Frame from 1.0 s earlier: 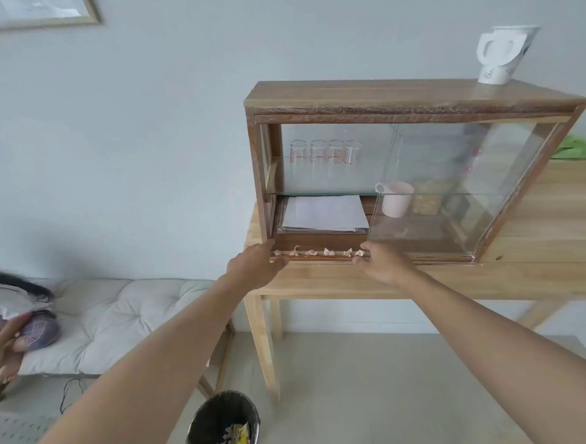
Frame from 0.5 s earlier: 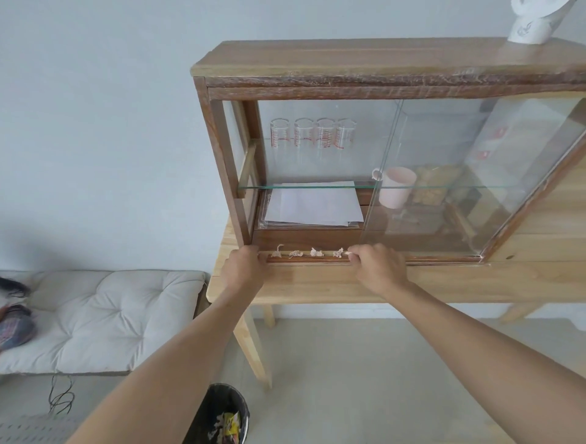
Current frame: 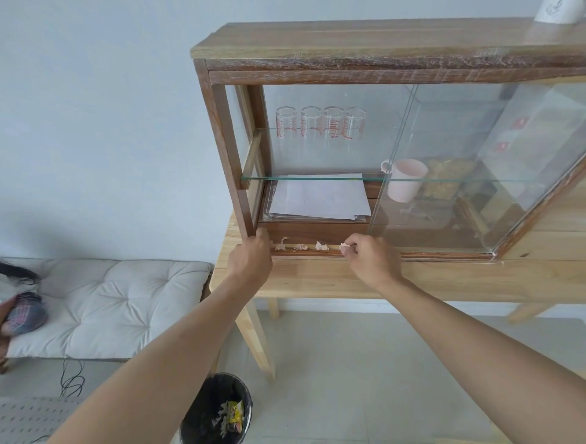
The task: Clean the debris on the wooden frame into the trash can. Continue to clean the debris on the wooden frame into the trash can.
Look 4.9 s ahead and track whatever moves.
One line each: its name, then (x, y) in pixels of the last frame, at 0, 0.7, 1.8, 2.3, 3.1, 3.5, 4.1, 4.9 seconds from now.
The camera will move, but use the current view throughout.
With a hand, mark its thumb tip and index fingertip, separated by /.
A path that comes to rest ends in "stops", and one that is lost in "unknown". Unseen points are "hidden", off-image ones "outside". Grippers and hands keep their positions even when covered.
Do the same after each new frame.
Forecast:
curled pale paper scraps: (279, 244) (283, 244) (196, 418) hidden hidden hidden hidden hidden
crumpled pinkish paper scraps: (347, 248) (339, 249) (216, 398) hidden hidden hidden hidden hidden
small white paper wad: (321, 246) (321, 246) (321, 246) (321, 246) (321, 246) (321, 246) (318, 246) (308, 257)
left hand: (263, 243)/(262, 242) (273, 243)/(275, 245) (195, 421)/(192, 422) (200, 427)/(187, 429) (151, 374)/(116, 346) (259, 301)/(237, 271) (303, 244)/(305, 241) (256, 249)/(262, 253)
right hand: (344, 244)/(345, 249) (339, 247)/(342, 250) (214, 398)/(217, 401) (221, 415)/(223, 395) (196, 352)/(208, 322) (312, 285)/(316, 275) (321, 247)/(318, 243) (308, 260)/(308, 266)

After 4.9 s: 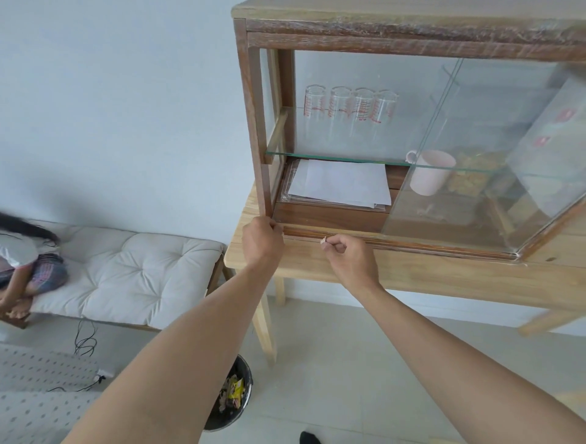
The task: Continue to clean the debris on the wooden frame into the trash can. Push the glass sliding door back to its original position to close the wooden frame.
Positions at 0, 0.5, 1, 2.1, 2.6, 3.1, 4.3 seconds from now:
small white paper wad: (324, 240) (326, 246) (260, 281) hidden hidden hidden hidden
glass sliding door: (502, 160) (502, 160) (502, 160) (502, 160) (502, 160) (502, 160) (399, 161)
left hand: (273, 227)/(278, 231) (270, 234)/(285, 235) (225, 273)/(230, 279) (187, 392)/(175, 388) (174, 316)/(157, 294) (261, 182)/(245, 150) (273, 198)/(266, 164)
right hand: (324, 242)/(323, 248) (327, 247)/(325, 252) (263, 283)/(263, 286) (223, 374)/(225, 358) (260, 311)/(258, 309) (468, 206)/(476, 188) (363, 177)/(382, 99)

